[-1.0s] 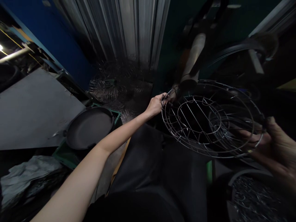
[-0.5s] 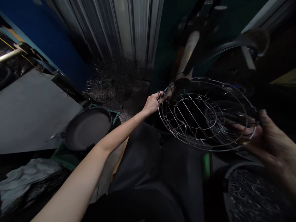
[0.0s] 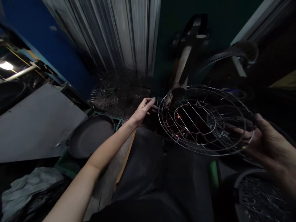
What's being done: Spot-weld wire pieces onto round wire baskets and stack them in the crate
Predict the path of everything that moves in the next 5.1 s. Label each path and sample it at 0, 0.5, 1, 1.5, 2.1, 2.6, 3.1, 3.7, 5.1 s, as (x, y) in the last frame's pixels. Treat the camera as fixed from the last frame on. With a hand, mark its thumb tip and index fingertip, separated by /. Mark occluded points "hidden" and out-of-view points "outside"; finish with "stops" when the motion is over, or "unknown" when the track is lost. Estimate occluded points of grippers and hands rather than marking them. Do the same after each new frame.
round wire basket with center grid: (203, 121) (200, 131) (194, 135) (198, 149) (143, 114) (151, 96) (157, 98) (156, 105) (156, 103)
left hand: (156, 99)/(156, 100) (165, 98)/(162, 95) (158, 101)/(156, 99) (157, 108)/(155, 108) (121, 81)/(117, 83) (151, 45)/(144, 52) (148, 61)/(141, 61) (125, 83)/(121, 86) (127, 95)/(124, 94)
right hand: (251, 119)/(237, 114) (239, 138)/(228, 132) (242, 141)/(228, 135) (250, 151)/(229, 148) (175, 114)/(169, 117) (176, 110)/(164, 112) (189, 107)/(177, 109) (180, 116)/(179, 115) (181, 106)/(180, 107)

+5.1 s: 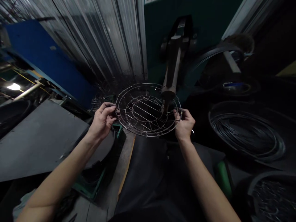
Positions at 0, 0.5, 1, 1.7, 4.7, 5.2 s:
round wire basket with center grid: (147, 110) (145, 110) (145, 111) (138, 114) (149, 176) hidden
left hand: (115, 107)/(113, 105) (115, 110)/(113, 110) (115, 111)/(113, 112) (127, 86)/(121, 88) (142, 169)/(144, 169) (105, 77)/(102, 62)
right hand: (175, 110)/(175, 111) (172, 110)/(173, 112) (172, 110)/(173, 112) (202, 139)/(203, 133) unknown

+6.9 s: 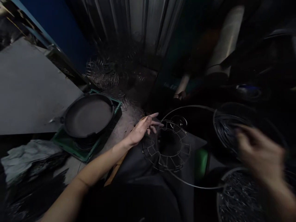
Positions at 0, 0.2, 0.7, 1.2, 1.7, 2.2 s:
large wire ring: (197, 147) (171, 145) (166, 144) (168, 142) stops
left hand: (150, 115)/(156, 113) (149, 122)/(151, 118) (145, 127)/(148, 122) (147, 126)/(150, 122) stops
right hand: (220, 131)/(218, 127) (194, 134)/(191, 130) (188, 137)/(185, 131) (192, 141)/(191, 137) (192, 139)/(189, 134) (194, 151)/(191, 144)

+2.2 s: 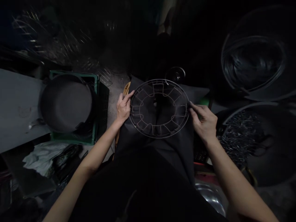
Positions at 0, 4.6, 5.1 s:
left hand: (131, 98)/(134, 92) (92, 135)/(91, 130) (129, 96)/(131, 91)

